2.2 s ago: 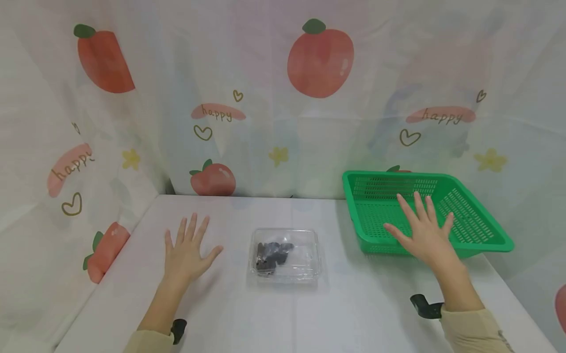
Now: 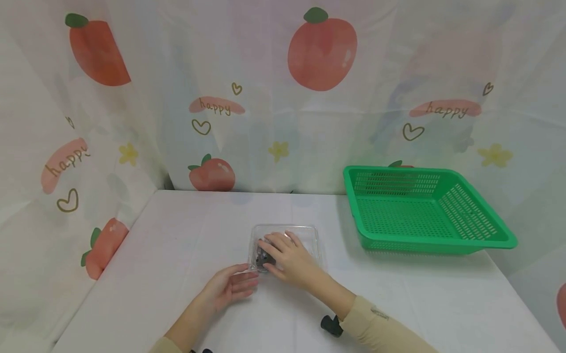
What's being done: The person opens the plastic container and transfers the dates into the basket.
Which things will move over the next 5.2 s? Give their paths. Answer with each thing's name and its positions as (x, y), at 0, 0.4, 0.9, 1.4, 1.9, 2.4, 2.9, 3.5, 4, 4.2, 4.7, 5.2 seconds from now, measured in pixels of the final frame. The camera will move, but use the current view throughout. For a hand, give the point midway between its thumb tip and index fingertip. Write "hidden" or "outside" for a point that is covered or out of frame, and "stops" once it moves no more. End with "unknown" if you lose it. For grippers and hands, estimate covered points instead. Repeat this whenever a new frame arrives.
clear plastic clamshell container: (285, 250) (285, 250) (285, 250) (284, 249) (285, 250) (285, 249) (285, 249) (285, 248) (286, 246) (286, 244) (285, 241) (285, 235)
right hand: (271, 253) (265, 258) (264, 263) (263, 264) (263, 263) (263, 263) (264, 263) (264, 260) (268, 243) (275, 234) (288, 212) (291, 197)

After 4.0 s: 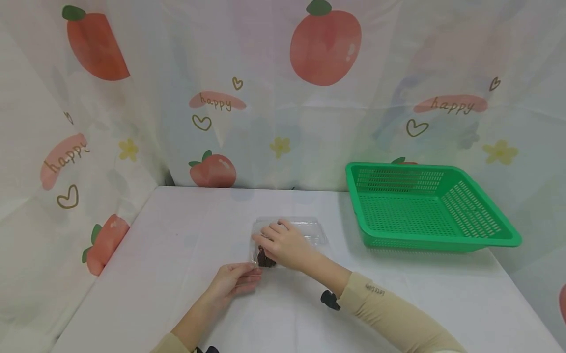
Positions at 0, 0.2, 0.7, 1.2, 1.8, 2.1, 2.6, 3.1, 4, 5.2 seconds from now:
clear plastic clamshell container: (287, 243) (288, 242) (286, 238) (286, 232) (286, 227) (286, 226) (286, 228) (285, 230) (287, 234) (288, 234)
left hand: (267, 264) (267, 265) (266, 265) (266, 264) (266, 264) (266, 264) (267, 264) (267, 264) (266, 263) (264, 245)
right hand: (269, 241) (276, 232) (289, 210) (292, 195) (293, 184) (294, 183) (293, 185) (292, 188) (295, 190) (298, 235)

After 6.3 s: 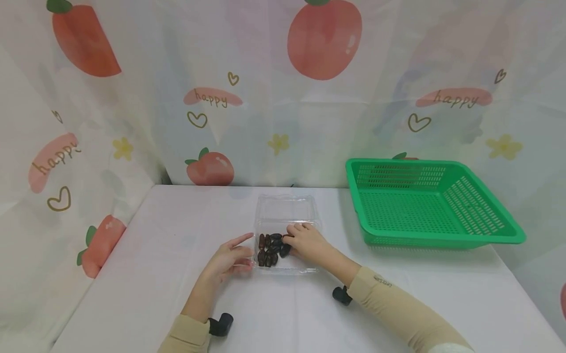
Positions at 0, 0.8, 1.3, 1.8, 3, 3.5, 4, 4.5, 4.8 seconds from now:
dark brown date: (285, 250) (284, 251) (289, 241) (311, 219) (369, 197) (371, 204) (372, 212) (372, 221) (372, 221)
right hand: (296, 247) (298, 249) (304, 240) (326, 221) (382, 199) (382, 205) (380, 211) (380, 209) (380, 199)

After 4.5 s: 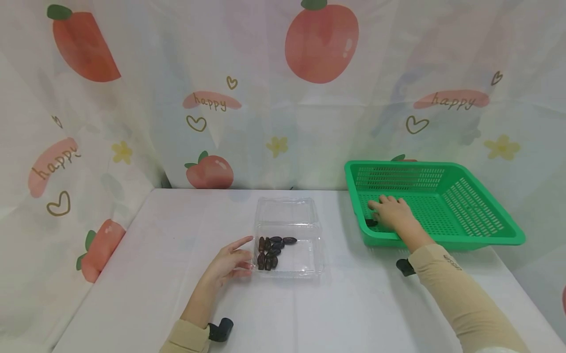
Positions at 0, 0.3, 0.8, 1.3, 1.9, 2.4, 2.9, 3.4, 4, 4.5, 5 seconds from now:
dark brown date: (290, 240) (290, 240) (290, 240) (290, 240) (290, 240) (288, 241) (289, 243) (287, 243) (285, 237) (305, 222) (333, 206)
right hand: (380, 211) (380, 201) (361, 190) (321, 215) (303, 237) (304, 240) (304, 245) (301, 243) (300, 237) (319, 224) (347, 210)

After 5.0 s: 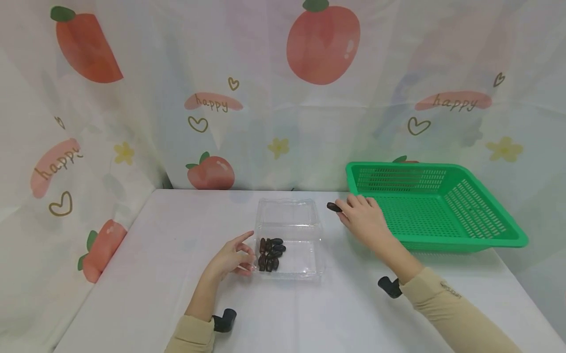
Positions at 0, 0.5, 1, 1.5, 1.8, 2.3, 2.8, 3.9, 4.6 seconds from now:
dark brown date: (334, 207) (363, 196) (380, 199) (383, 207) (382, 210) (382, 214) (383, 220) stops
right hand: (349, 211) (375, 200) (392, 202) (393, 208) (393, 211) (393, 215) (393, 210) (333, 213) (294, 249)

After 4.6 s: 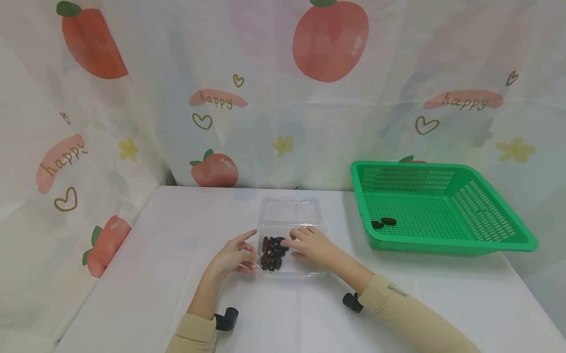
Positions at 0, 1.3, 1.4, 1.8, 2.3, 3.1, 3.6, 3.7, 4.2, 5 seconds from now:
dark brown date: (279, 263) (282, 264) (282, 263) (280, 257) (282, 245) (341, 202) (375, 196) (381, 195) (399, 198) (407, 208)
right hand: (297, 249) (293, 264) (293, 263) (292, 257) (296, 245) (353, 204) (385, 198) (390, 198) (408, 200) (414, 209)

